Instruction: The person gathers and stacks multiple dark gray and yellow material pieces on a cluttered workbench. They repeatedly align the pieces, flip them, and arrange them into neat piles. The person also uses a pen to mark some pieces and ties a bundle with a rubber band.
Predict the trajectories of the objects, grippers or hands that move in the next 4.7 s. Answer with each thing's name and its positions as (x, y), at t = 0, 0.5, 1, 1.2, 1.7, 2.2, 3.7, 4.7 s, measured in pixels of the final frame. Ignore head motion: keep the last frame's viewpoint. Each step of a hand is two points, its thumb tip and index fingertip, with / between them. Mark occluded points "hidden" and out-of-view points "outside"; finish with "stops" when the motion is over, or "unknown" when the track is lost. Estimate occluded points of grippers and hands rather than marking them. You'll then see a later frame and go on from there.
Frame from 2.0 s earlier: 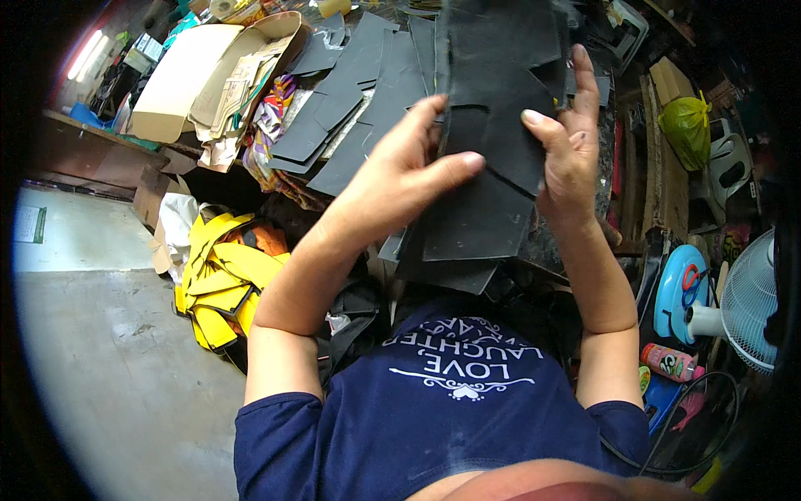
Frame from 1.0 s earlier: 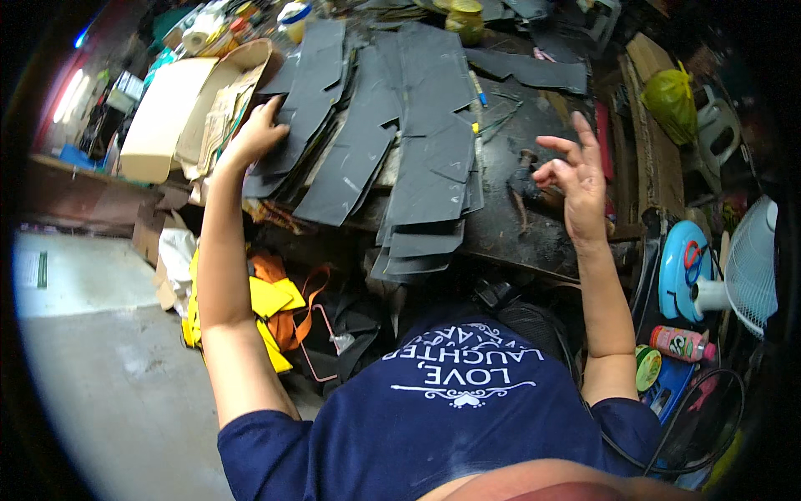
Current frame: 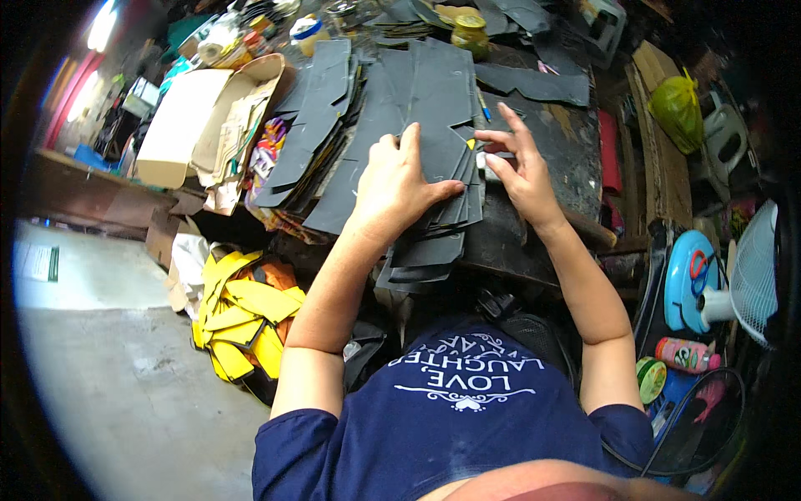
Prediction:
single notched dark gray piece: (441, 132) (439, 135) (514, 150) (570, 86) (549, 112) (555, 105) stops
dark gray piece with yellow triangle: hidden hidden hidden (449, 137) (449, 137) (442, 137) (431, 123) (303, 117)
left hand: (455, 189)/(408, 126) (423, 161)/(414, 131) (465, 181)/(474, 136) (401, 150)/(388, 110) (403, 165)/(395, 132) (422, 183)/(394, 141) (431, 170)/(397, 133) (317, 152)/(278, 124)
right hand: (490, 159)/(499, 107) (487, 164)/(498, 110) (538, 119)/(554, 81) (623, 71)/(632, 63) (568, 100)/(588, 73) (484, 158)/(480, 117) (455, 204)/(465, 151) (508, 134)/(503, 106)

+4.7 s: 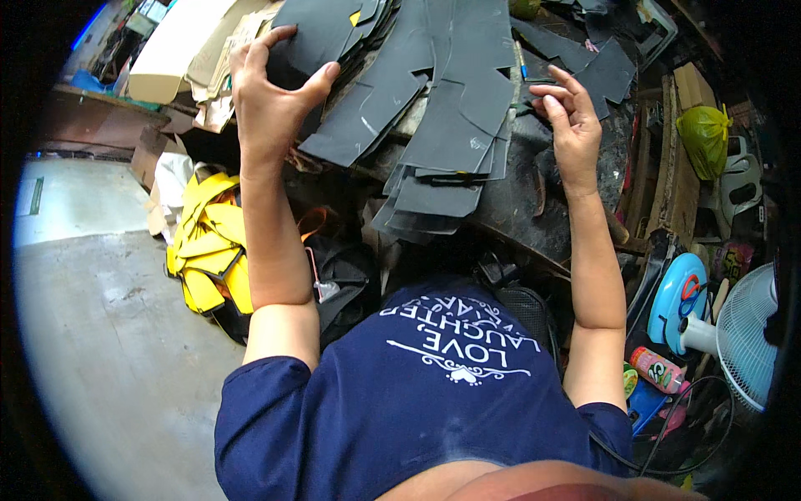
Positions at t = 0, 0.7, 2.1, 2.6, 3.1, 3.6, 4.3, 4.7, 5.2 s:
dark gray piece with yellow triangle: (323, 28) (391, 52) (401, 36) (401, 36) hidden hidden hidden hidden hidden
chalk-marked dark gray piece: (466, 85) (466, 85) (474, 76) (465, 74) (381, 67) (396, 67) hidden hidden hidden
stack of dark gray cut pieces: (378, 90) (378, 90) (378, 90) (378, 90) (378, 90) (392, 77) (296, 10) (320, 34) (315, 31)
left hand: (330, 68)/(292, 32) (379, 104)/(354, 79) (458, 123)/(416, 89) (439, 104)/(421, 71) (355, 109)/(338, 84) (390, 125)/(353, 65) (265, 20)/outside (289, 73)/(290, 49) (327, 69)/(294, 35)
right hand: (547, 98)/(549, 68) (546, 101)/(547, 71) (527, 110)/(532, 72) (532, 119)/(539, 65) (519, 122)/(526, 70) (486, 145)/(494, 86) (492, 142)/(498, 81) (493, 143)/(497, 82) (504, 127)/(513, 74)

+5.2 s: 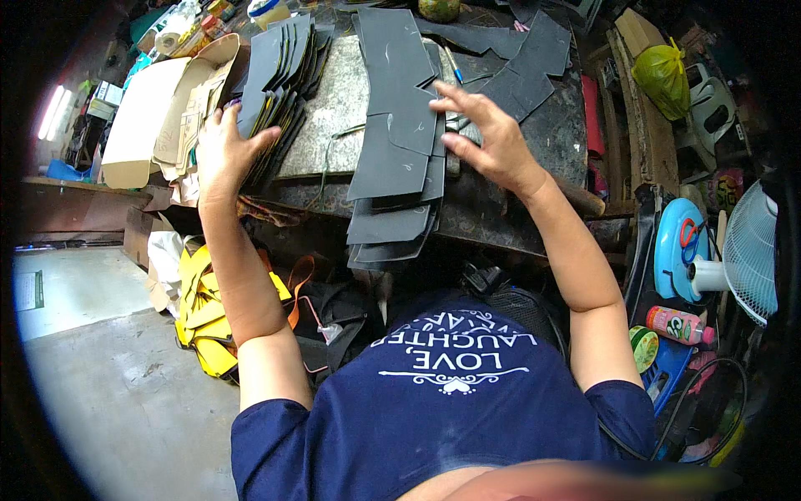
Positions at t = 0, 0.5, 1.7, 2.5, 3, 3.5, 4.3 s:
bunch of gray and yellow pieces: (394, 110) (399, 102) (348, 127) (341, 115) (381, 115) (386, 114) (339, 125)
left hand: (275, 128)/(237, 102) (419, 147)/(378, 91) (363, 100)/(358, 81) (338, 117)/(340, 99) (351, 124)/(338, 98) (369, 128)/(355, 91) (339, 140)/(346, 109)
right hand: (449, 137)/(441, 84) (458, 117)/(455, 73) (455, 125)/(450, 71) (430, 106)/(448, 56) (431, 116)/(447, 58) (424, 108)/(435, 46) (440, 94)/(453, 37)

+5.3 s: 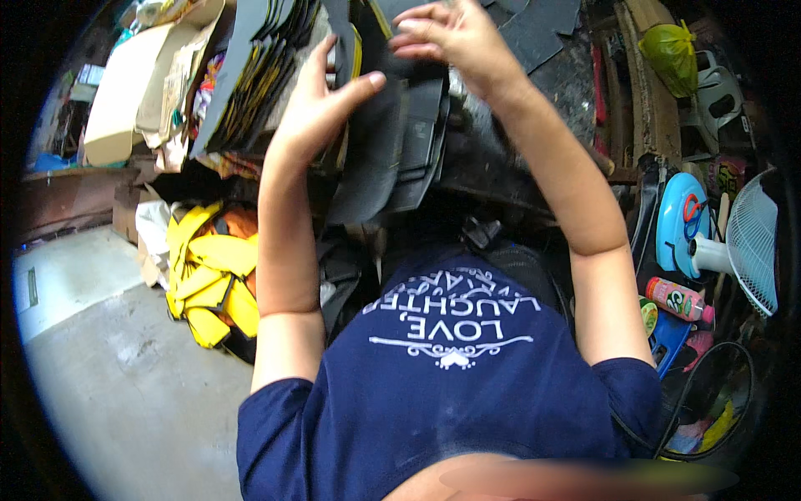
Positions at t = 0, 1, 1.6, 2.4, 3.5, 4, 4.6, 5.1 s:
bunch of gray and yellow pieces: (363, 88) (338, 93) (363, 75) outside outside (384, 4) (412, 62) (405, 65)
left hand: (379, 80)/(331, 40) (341, 81)/(342, 59) (405, 68)/(371, 29) (368, 107)/(329, 17) (367, 124)/(333, 29) (352, 137)/(317, 45) (406, 117)/(373, 52) (389, 126)/(361, 62)
right hand: (404, 27)/outside (439, 31)/outside (388, 35)/(426, 1) (377, 51)/outside (379, 41)/(380, 13) (369, 49)/(369, 17) (454, 38)/(426, 36) (450, 36)/(439, 14)

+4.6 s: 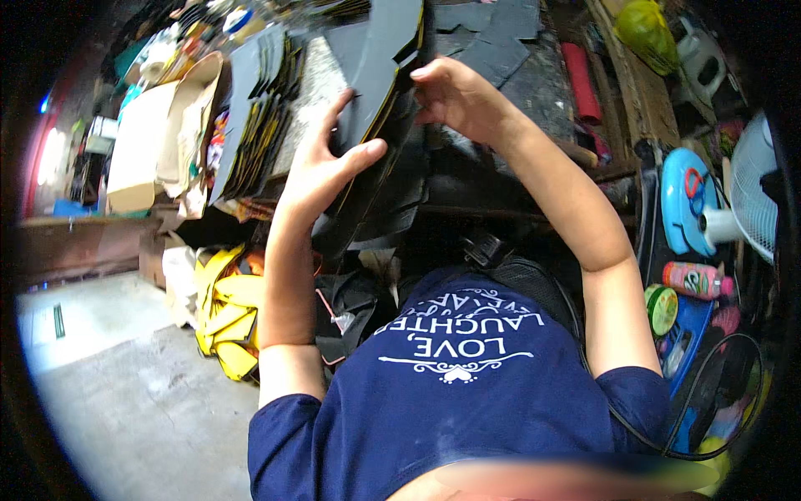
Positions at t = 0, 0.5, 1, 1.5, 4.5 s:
bunch of gray and yellow pieces: (382, 100) (379, 105) (397, 95) (392, 93) (229, 122)
left hand: (382, 150)/(351, 97) (371, 160)/(342, 107) (385, 170)/(337, 104) (381, 162)/(340, 90) (159, 254)/(113, 216)
right hand: (411, 71)/(389, 74) (413, 69)/(401, 50) (432, 59)/(432, 33) (440, 46)/(420, 39) unknown

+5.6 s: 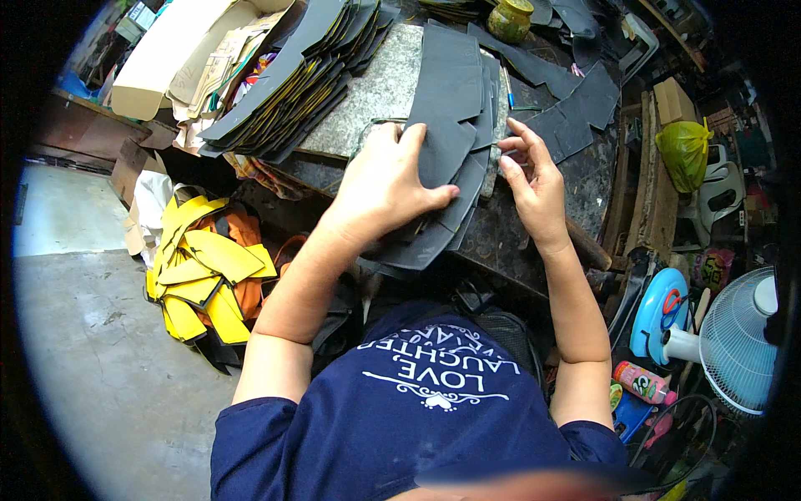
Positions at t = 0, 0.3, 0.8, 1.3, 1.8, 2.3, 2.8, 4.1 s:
dark gray piece with yellow edge: (444, 123) (444, 129) (430, 143) (444, 129) (444, 123) (365, 134) (353, 135) (386, 146)
left hand: (451, 190)/(420, 126) (437, 176)/(412, 129) (385, 130)/(389, 103) (428, 157)/(416, 104) (419, 161)/(415, 106) (350, 138)/(347, 103) (331, 122)/(326, 89) (367, 154)/(373, 122)

